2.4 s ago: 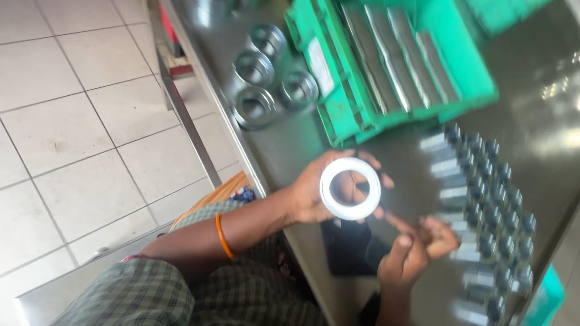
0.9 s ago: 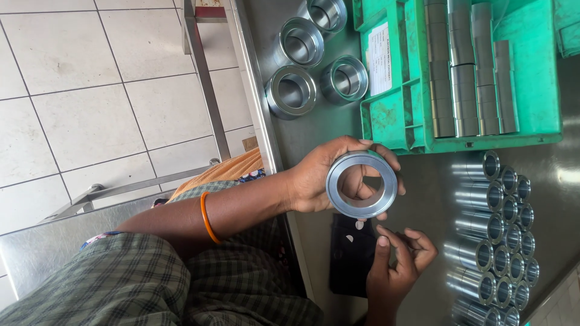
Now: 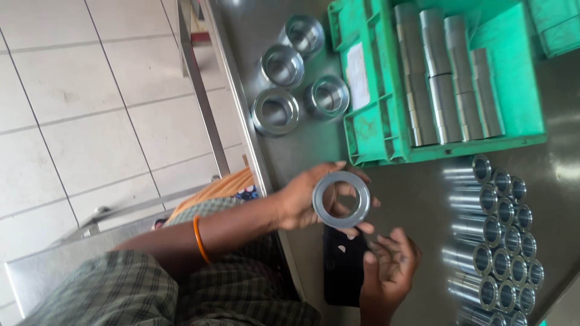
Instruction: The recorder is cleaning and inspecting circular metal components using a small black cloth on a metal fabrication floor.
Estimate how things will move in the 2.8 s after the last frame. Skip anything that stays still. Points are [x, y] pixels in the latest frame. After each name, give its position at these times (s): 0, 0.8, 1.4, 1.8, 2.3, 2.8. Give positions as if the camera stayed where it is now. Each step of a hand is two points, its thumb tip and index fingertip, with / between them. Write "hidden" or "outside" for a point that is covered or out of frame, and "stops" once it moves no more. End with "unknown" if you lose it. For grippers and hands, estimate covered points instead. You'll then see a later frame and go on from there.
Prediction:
shiny metal ring: [342, 199] [374, 234] [407, 237] [418, 236] [413, 234] [405, 99]
left hand: [340, 158]/[369, 181] [375, 200]/[381, 217] [402, 208]/[405, 223] [417, 208]/[416, 220] [404, 200]/[408, 214] [417, 87]/[409, 86]
right hand: [367, 248]/[384, 232] [341, 234]/[415, 221] [370, 220]/[452, 247] [381, 217]/[462, 249] [381, 218]/[464, 247] [413, 248]/[484, 270]

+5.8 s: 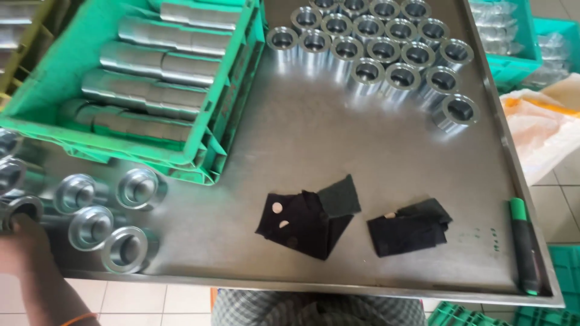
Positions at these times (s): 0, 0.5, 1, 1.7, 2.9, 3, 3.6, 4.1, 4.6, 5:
shiny metal ring: [24, 214] [21, 217] [27, 225] [43, 246] stops
shiny metal ring: [457, 111] [457, 111] [451, 125] [365, 154] [356, 183] [358, 188] [353, 189] [332, 179] [329, 182] [324, 194]
left hand: [20, 224]/[23, 229] [15, 229]/[16, 234] [89, 234]/[69, 224] [341, 164]/[334, 156] [359, 217]/[357, 195] [358, 217]/[357, 193] [352, 206]/[354, 193] [305, 167]/[324, 175] [302, 163]/[331, 161] [291, 163]/[327, 161]

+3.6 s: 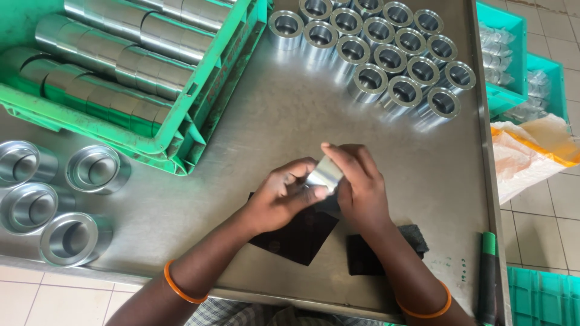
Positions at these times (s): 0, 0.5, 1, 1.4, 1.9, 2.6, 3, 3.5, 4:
shiny metal ring: [326, 175] [306, 161] [303, 164] [296, 175] [293, 186] [269, 160] [243, 140] stops
shiny metal ring: [370, 81] [370, 81] [370, 81] [370, 81] [370, 81] [363, 92] [333, 139] [328, 179] [329, 177]
left hand: [323, 192]/[328, 179] [280, 143]/[299, 155] [277, 139]/[308, 142] [264, 137]/[304, 141] [283, 146]/[308, 139] [285, 169]/[290, 131] [295, 151]/[286, 122] [328, 208]/[330, 186] [329, 210]/[331, 187]
right hand: [336, 171]/[328, 143] [331, 162]/[317, 142] [305, 188]/[319, 147] [306, 217]/[305, 197] [268, 247]/[268, 200] [352, 119]/[364, 99] [336, 148]/[340, 140] [328, 170]/[322, 144] [331, 175]/[321, 155]

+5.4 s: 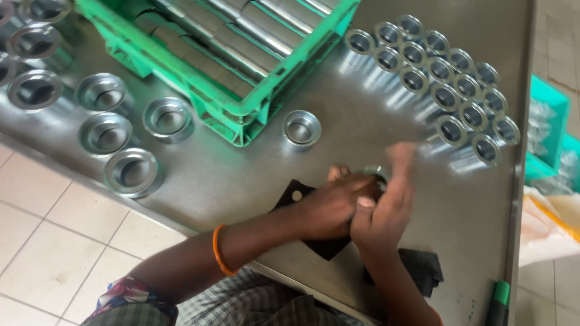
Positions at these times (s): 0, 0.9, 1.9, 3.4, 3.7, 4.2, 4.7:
shiny metal ring: [373, 181] [380, 226] [332, 222] [371, 173] [375, 174] [374, 173] [363, 171]
small black cloth: [408, 273] [381, 258] [334, 225] [392, 226] stops
left hand: [361, 213]/[372, 193] [355, 243]/[358, 231] [325, 238]/[340, 218] [343, 199]/[350, 179] [351, 204]/[357, 187] stops
right hand: [371, 196]/[400, 156] [388, 255]/[397, 253] [313, 200]/[305, 171] [375, 175]/[373, 147] [363, 178]/[362, 153] [358, 177]/[357, 153] [348, 183]/[342, 162]

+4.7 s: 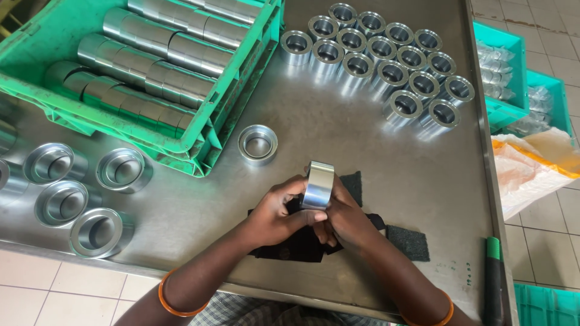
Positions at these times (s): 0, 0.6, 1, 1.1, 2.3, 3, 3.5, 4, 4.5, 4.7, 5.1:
shiny metal ring: [318, 186] [322, 191] [319, 191] [315, 196] [324, 189] [295, 180] [321, 192] [290, 181] [291, 207] [288, 204] [277, 179]
left hand: [321, 217]/[324, 196] [333, 221]/[328, 209] [314, 197]/[323, 207] [308, 190]/[318, 205] [324, 224]/[329, 205] [270, 161]/[289, 174] [304, 181]/[319, 188] [261, 155]/[302, 156] [286, 168]/[320, 159] [279, 168]/[311, 152] [293, 186]/[284, 159]
right hand: [320, 193]/[311, 173] [313, 201]/[309, 195] [313, 199]/[311, 187] [317, 207]/[311, 182] [327, 193]/[316, 167] [311, 195]/[313, 157] [324, 180]/[318, 177] [301, 215]/[298, 195] [282, 238]/[282, 200] [277, 256]/[273, 218] [383, 135]/[400, 115]

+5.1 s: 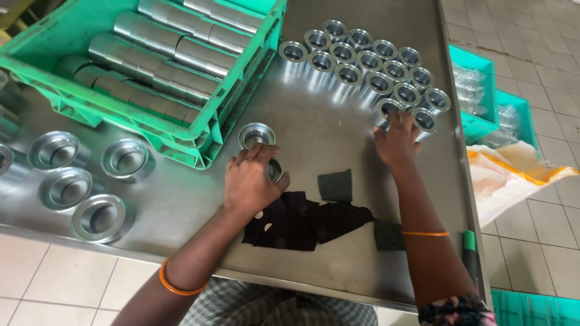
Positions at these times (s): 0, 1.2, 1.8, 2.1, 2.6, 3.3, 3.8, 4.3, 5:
shiny metal ring: [269, 169] [245, 161] stops
shiny metal ring: [391, 111] [304, 170] [299, 178] [290, 181] [300, 212] [298, 205] [297, 196] [288, 205] [301, 199]
small black cloth: [343, 220] [343, 220] [343, 220] [343, 220] [330, 224] [294, 196] [297, 184] [284, 205] [305, 217]
left hand: [284, 178]/[276, 150] [316, 209]/[317, 178] [312, 221]/[312, 200] [313, 220]/[317, 192] [309, 240]/[314, 224] [299, 228]/[312, 213] [309, 224]/[318, 196] [308, 228]/[312, 199] [304, 233]/[314, 199]
right hand: [372, 133]/[389, 115] [314, 181]/[300, 182] [314, 187]/[301, 171] [337, 176]/[327, 165] [340, 230]/[347, 220] [305, 184]/[289, 166] [317, 168]/[292, 155] [297, 188]/[283, 168] [322, 168]/[304, 182]

